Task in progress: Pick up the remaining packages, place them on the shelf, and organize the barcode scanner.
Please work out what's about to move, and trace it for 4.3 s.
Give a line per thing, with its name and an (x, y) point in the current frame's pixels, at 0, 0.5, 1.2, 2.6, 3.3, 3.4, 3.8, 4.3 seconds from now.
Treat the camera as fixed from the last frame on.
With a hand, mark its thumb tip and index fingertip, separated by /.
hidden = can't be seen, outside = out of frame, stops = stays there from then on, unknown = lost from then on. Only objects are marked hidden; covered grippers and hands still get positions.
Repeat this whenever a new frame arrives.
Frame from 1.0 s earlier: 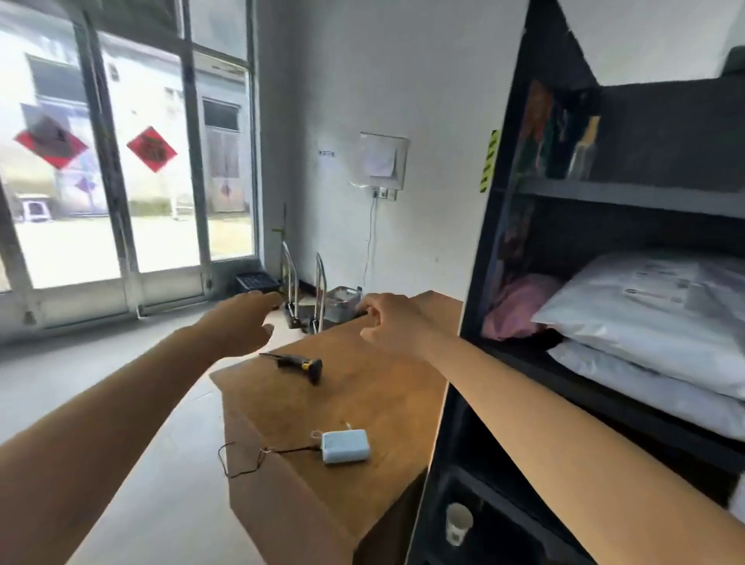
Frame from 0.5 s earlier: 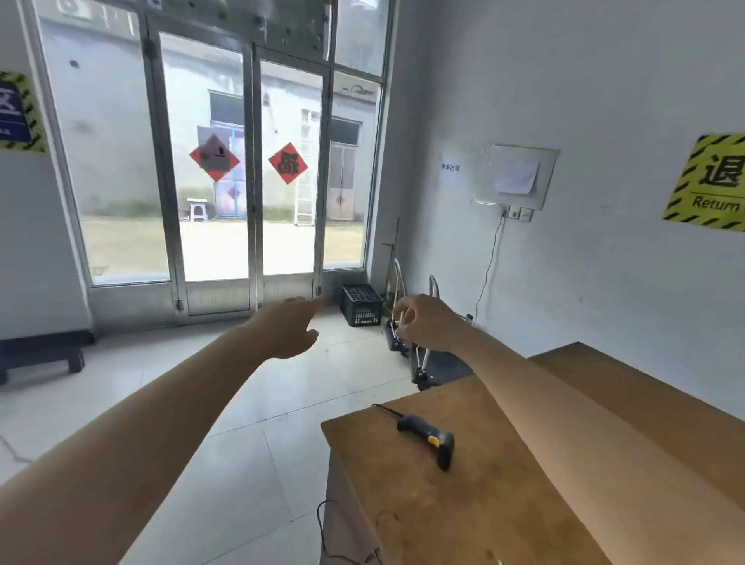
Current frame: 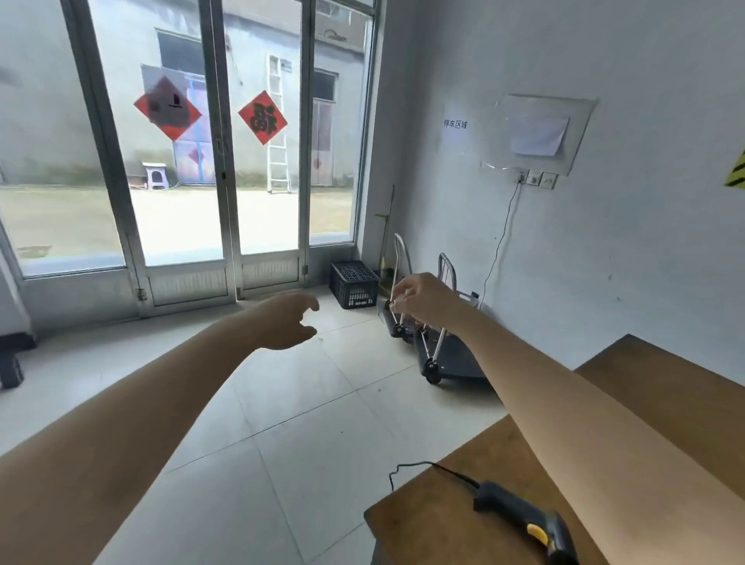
black corded barcode scanner with yellow trigger: (526, 516) (526, 516) (526, 516) (536, 538) outside outside outside outside
left hand: (316, 327)/(317, 306) (409, 237)/(422, 233) (605, 266)/(626, 268) (510, 526)/(510, 531) outside outside outside outside
right hand: (393, 307)/(394, 298) (431, 244)/(434, 241) (606, 304)/(632, 307) (507, 498)/(502, 516) outside outside outside outside

